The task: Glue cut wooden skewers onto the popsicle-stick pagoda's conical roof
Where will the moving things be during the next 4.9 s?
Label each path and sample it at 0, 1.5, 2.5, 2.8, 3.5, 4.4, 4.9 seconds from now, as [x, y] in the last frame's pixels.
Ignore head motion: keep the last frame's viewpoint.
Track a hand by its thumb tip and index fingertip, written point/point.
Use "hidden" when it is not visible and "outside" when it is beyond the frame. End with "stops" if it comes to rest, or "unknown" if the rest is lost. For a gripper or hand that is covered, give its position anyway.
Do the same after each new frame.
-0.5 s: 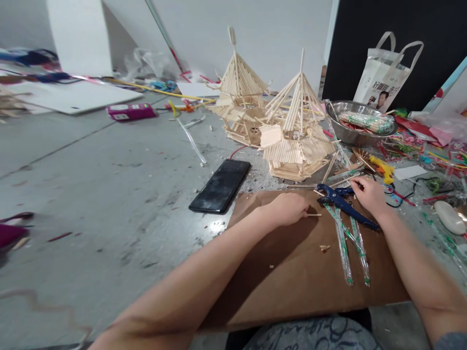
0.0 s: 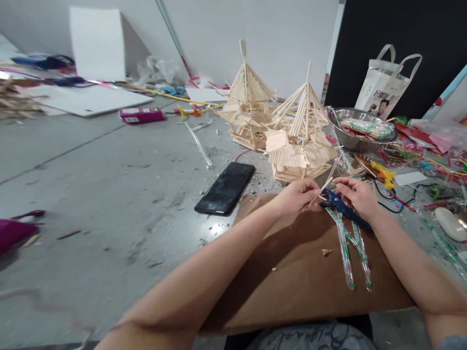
short wooden skewer: hidden hidden [370, 170] [345, 181] [305, 124] [304, 118] [305, 119]
left hand: [325, 192]/[317, 199] [307, 217]/[303, 219] [307, 211]/[303, 212] [324, 186]/[323, 185] [304, 140]/[307, 156] [302, 135]/[305, 149] [303, 134]/[305, 150]
right hand: [336, 185]/[333, 184] [369, 183]/[367, 184] [382, 169]/[380, 168] [355, 177]/[353, 171] [309, 117]/[313, 124] [301, 119]/[305, 112] [301, 117]/[302, 118]

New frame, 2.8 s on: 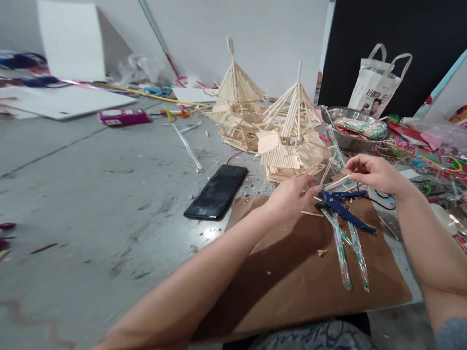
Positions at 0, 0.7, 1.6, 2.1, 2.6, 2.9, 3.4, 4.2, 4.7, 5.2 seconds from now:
short wooden skewer: [339, 181] [297, 125] [296, 118] stops
left hand: [318, 187]/[317, 186] [297, 141]/[300, 157] [295, 136]/[298, 150] [295, 135]/[298, 151] [296, 136]/[299, 151] [296, 137]/[298, 151] [296, 136]/[297, 150] [295, 144]/[296, 149] [292, 143]/[296, 145] [294, 138]/[296, 146]
right hand: [349, 177]/[346, 171] [301, 118]/[306, 124] [293, 120]/[297, 113] [293, 118]/[294, 119] stops

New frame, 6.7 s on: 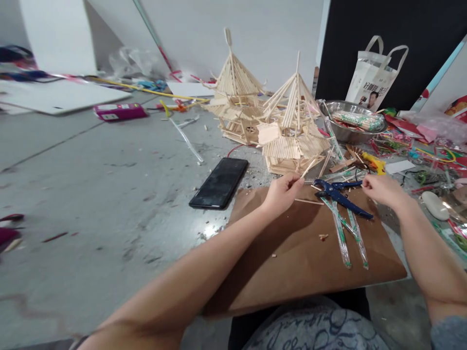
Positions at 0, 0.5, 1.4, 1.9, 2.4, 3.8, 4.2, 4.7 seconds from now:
blue pipe cutter: [339, 195] [339, 180] [338, 172] stops
short wooden skewer: [308, 168] [306, 182] [310, 187] [308, 185] [310, 186] [305, 177] [301, 172] [301, 178]
clear and green chopstick wrapper: [340, 234] [340, 234] [306, 216] [302, 224] [305, 229] stops
clear and green chopstick wrapper: [342, 220] [342, 220] [322, 196] [318, 204] [319, 208] stops
left hand: [302, 180]/[301, 187] [301, 191]/[300, 196] [303, 194]/[304, 198] [303, 191]/[302, 197] [302, 194]/[301, 199] [300, 185]/[301, 194] [298, 181]/[296, 188] [294, 184]/[290, 192]
right hand: [365, 189]/[365, 190] [348, 186]/[350, 185] [333, 197]/[326, 197] [325, 201]/[324, 201] [333, 190]/[330, 192] [341, 178]/[339, 181] [347, 176]/[345, 178] [349, 176]/[348, 177]

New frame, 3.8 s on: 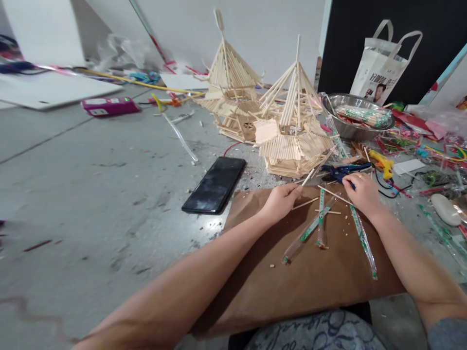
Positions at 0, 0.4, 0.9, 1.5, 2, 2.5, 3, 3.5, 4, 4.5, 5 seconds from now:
blue pipe cutter: [341, 173] [341, 173] [341, 173] [341, 173] [343, 177] [353, 173] [382, 149] [387, 151] [376, 153] [368, 152] [357, 155]
short wooden skewer: [306, 179] [302, 174] [302, 179] [305, 200] [310, 201] [310, 200] [306, 198] [289, 132] [292, 115] stops
left hand: [301, 188]/[303, 196] [298, 184]/[296, 191] [294, 186]/[290, 195] [297, 196]/[297, 196] [308, 207]/[300, 210] [306, 206]/[301, 208] [300, 199]/[299, 200] [292, 140]/[293, 148] [293, 132]/[293, 142] [296, 132]/[294, 137] [295, 135]/[299, 128]
right hand: [345, 180]/[343, 183] [351, 178]/[349, 179] [354, 177]/[352, 178] [376, 174]/[374, 174] [350, 189]/[354, 186] [360, 183]/[364, 179] [370, 169]/[369, 169] [375, 173]/[369, 167] [370, 179]/[368, 158] [366, 182]/[364, 162] [362, 185]/[356, 166]

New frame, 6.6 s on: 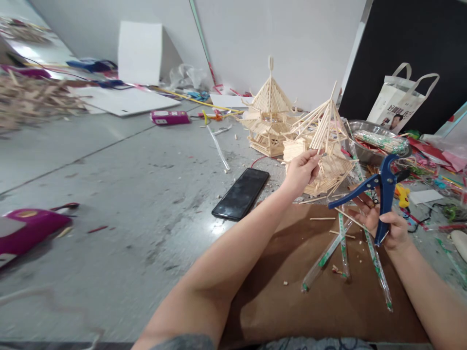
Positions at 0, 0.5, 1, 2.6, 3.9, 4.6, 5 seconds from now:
blue pipe cutter: [382, 188] [379, 188] [378, 188] [359, 212] [354, 220] stops
short wooden skewer: [323, 137] [323, 137] [322, 138] [348, 201] [357, 212] stops
left hand: [322, 155]/[326, 152] [321, 154]/[326, 154] [320, 153]/[324, 156] [341, 208]/[340, 215] [352, 223]/[339, 236] [345, 221]/[342, 234] [348, 224]/[339, 234]
right hand: [380, 218]/[377, 204] [376, 219]/[375, 202] [376, 219]/[374, 200] [367, 229]/[363, 204] [363, 237]/[356, 214] stops

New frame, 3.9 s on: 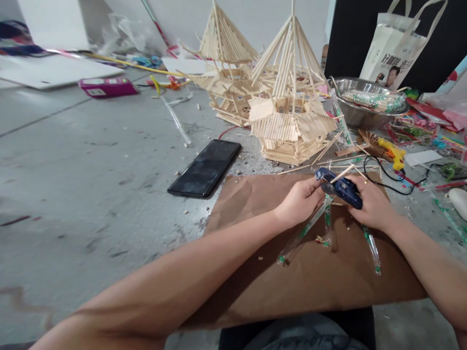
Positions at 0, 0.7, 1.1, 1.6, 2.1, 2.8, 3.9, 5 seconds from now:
left hand: [333, 188]/[320, 204] [327, 187]/[324, 202] [330, 189]/[321, 203] [328, 187]/[320, 199] [324, 186]/[325, 192] [322, 185]/[323, 193] [328, 187]/[320, 201] [324, 188]/[320, 201]

